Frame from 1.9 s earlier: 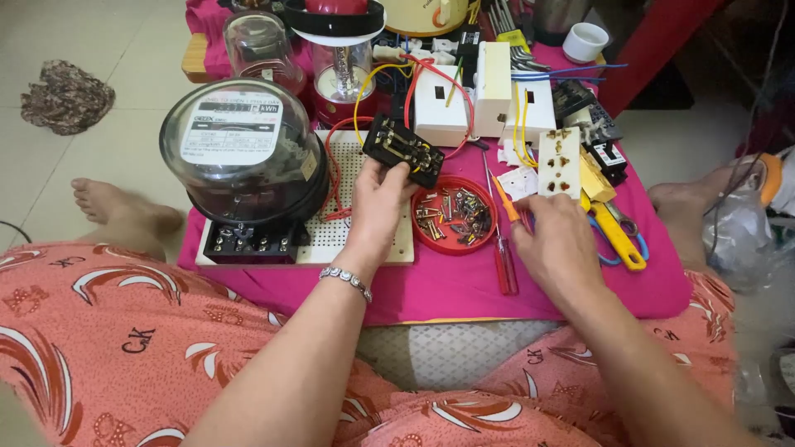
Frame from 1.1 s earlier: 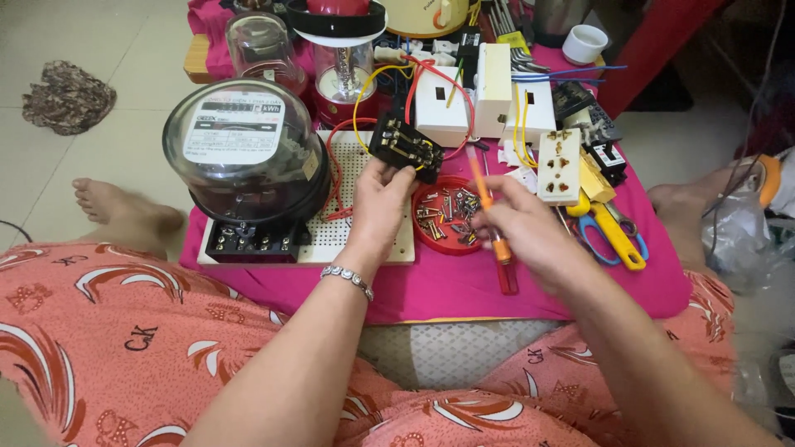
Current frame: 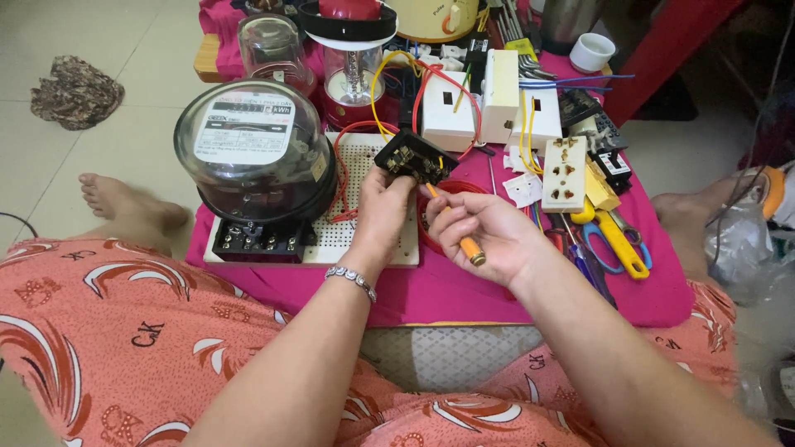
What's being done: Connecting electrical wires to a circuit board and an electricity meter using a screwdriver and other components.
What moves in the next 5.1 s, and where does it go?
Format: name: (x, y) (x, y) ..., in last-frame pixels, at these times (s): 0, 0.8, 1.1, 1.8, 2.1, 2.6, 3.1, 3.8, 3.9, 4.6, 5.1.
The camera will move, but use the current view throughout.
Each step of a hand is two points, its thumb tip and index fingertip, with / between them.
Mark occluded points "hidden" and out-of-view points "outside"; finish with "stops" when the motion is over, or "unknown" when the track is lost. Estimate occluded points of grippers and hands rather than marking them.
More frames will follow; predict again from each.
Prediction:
small orange screwdriver: (453, 222) (465, 226) (459, 196) (457, 230) (486, 194) (455, 187) (462, 186) (465, 217) (462, 217) (460, 212) (451, 182)
yellow wire: (373, 82) (371, 93) (372, 95) (371, 96) stops
left hand: (408, 181)/(415, 171) (415, 180)/(417, 159) (424, 180)/(421, 158) (414, 172)/(407, 151) stops
right hand: (449, 196)/(428, 185) (457, 210)/(447, 179) (474, 212)/(453, 180) (468, 232)/(453, 208) (457, 203)/(461, 192) (443, 194)/(448, 194) (438, 187)/(448, 201) (445, 193)/(435, 202) (446, 195)/(435, 201) (440, 201)/(438, 218) (440, 195)/(441, 188)

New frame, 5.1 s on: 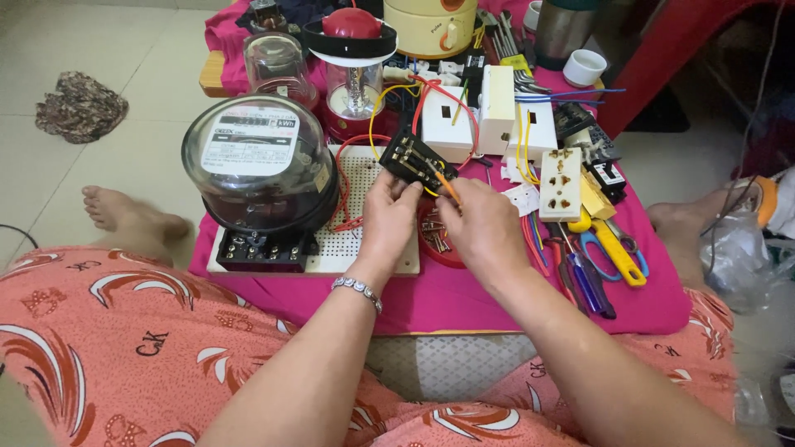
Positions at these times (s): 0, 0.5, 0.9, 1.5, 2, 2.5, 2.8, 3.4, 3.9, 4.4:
small orange screwdriver: (451, 191) (459, 230) (454, 195) (455, 197) (452, 199) (465, 196) (461, 196) (446, 200) (506, 217) (510, 214)
left hand: (417, 188)/(410, 162) (418, 189)/(417, 165) (423, 191)/(422, 167) (421, 188)/(418, 166) (418, 190)/(417, 166) (425, 191)/(423, 166) (425, 191)/(425, 169) (423, 189)/(423, 166) (421, 188)/(416, 165) (421, 190)/(422, 168)
right hand: (441, 204)/(441, 197) (434, 208)/(428, 216) (437, 203)/(438, 214) (441, 209)/(438, 227) (438, 214)/(437, 233) (445, 213)/(450, 223) (439, 207)/(443, 221) (433, 215)/(431, 229) (479, 225)/(478, 217) (497, 244)/(499, 208)

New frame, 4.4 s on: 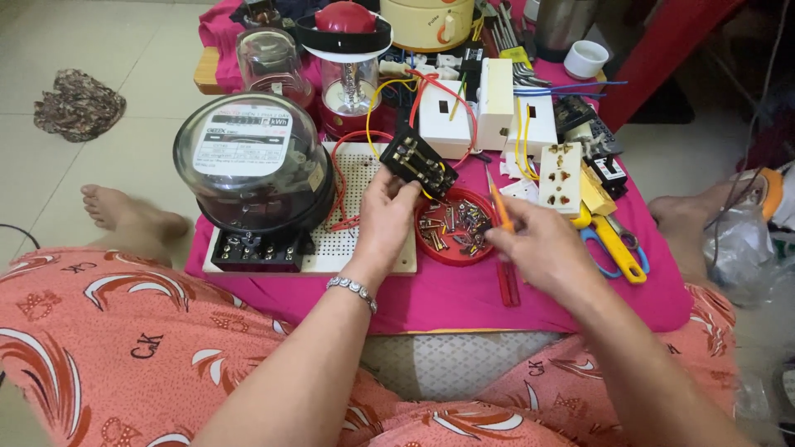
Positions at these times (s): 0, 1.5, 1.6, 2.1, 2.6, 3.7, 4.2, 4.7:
small orange screwdriver: (502, 210) (525, 250) stops
long red-handled screwdriver: (504, 267) (533, 245) (525, 247) (513, 251) stops
right hand: (494, 240)/(495, 204) (552, 281)/(546, 247) (543, 289)/(535, 252) (533, 287)/(521, 251) (531, 281)/(518, 254) (551, 262)/(524, 250) (546, 261)/(520, 248) (552, 256)/(523, 263)

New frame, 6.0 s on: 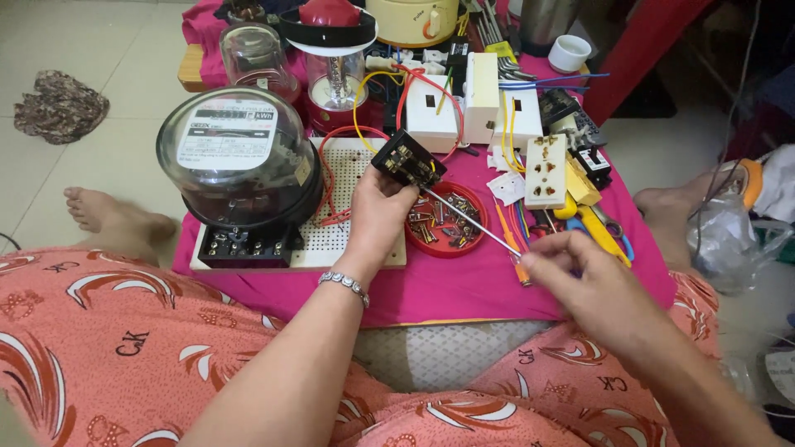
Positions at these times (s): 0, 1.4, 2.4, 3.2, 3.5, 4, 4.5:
right hand: (527, 263)/(528, 258) (528, 270)/(522, 267) (517, 276)/(514, 273) (515, 268)/(493, 250) (510, 270)/(494, 239) (525, 259)/(512, 240) (526, 258)/(511, 239)

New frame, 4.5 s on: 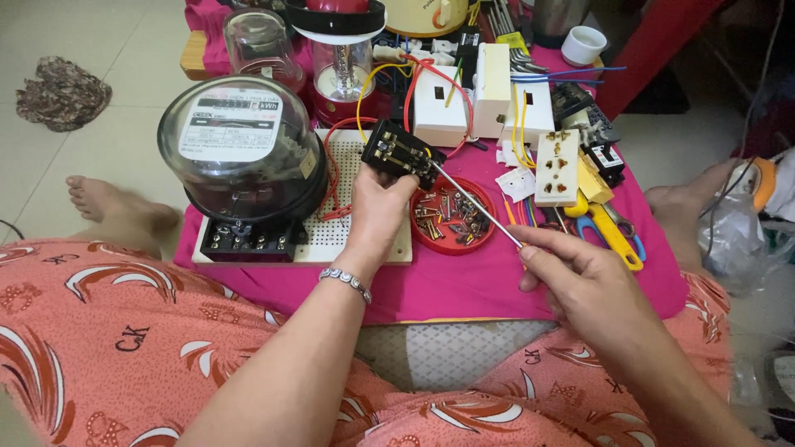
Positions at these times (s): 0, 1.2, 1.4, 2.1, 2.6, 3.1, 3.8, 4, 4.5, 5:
long red-handled screwdriver: (512, 238) (510, 249) (511, 250) (511, 229) (523, 226) (520, 223) (524, 222) (522, 221) (528, 208) (501, 234)
left hand: (412, 180)/(404, 166) (411, 182)/(407, 169) (412, 183)/(411, 172) (411, 185)/(405, 172) (407, 186)/(405, 170) (410, 183)/(405, 168) (409, 182)/(402, 169) (411, 182)/(404, 170) (392, 173)/(370, 139) (398, 166)/(344, 139)
right hand: (532, 256)/(516, 236) (538, 254)/(507, 244) (533, 260)/(501, 239) (534, 274)/(514, 233) (543, 262)/(530, 223) (538, 250)/(539, 225) (550, 256)/(539, 216) (551, 236)/(541, 221) (547, 240)/(544, 212) (506, 267)/(508, 235)

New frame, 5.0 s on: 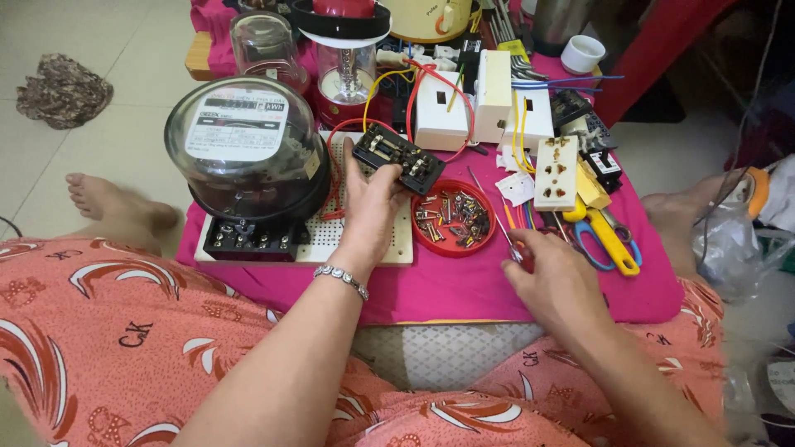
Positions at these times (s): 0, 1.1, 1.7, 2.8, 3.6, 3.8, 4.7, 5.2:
black fuse switch block: (397, 158) (410, 160) (416, 160) (423, 162) (416, 159) (416, 159) (422, 158) (426, 161)
small orange screwdriver: (511, 219) (520, 205) (451, 189) (487, 210) (474, 212) (458, 187) (466, 173) (478, 160)
long red-handled screwdriver: (506, 235) (499, 251) stops
left hand: (403, 167)/(349, 139) (413, 173)/(366, 130) (416, 173)/(369, 124) (422, 176)/(379, 126) (418, 173)/(372, 126) (419, 173)/(372, 122) (422, 177)/(382, 120) (428, 180)/(391, 120)
right hand: (507, 269)/(510, 238) (529, 221)/(521, 198) (460, 196)/(449, 168) (477, 186)/(459, 160) (465, 190)/(451, 167) (468, 191)/(449, 170) (479, 182)/(467, 158) (453, 170)/(461, 179)

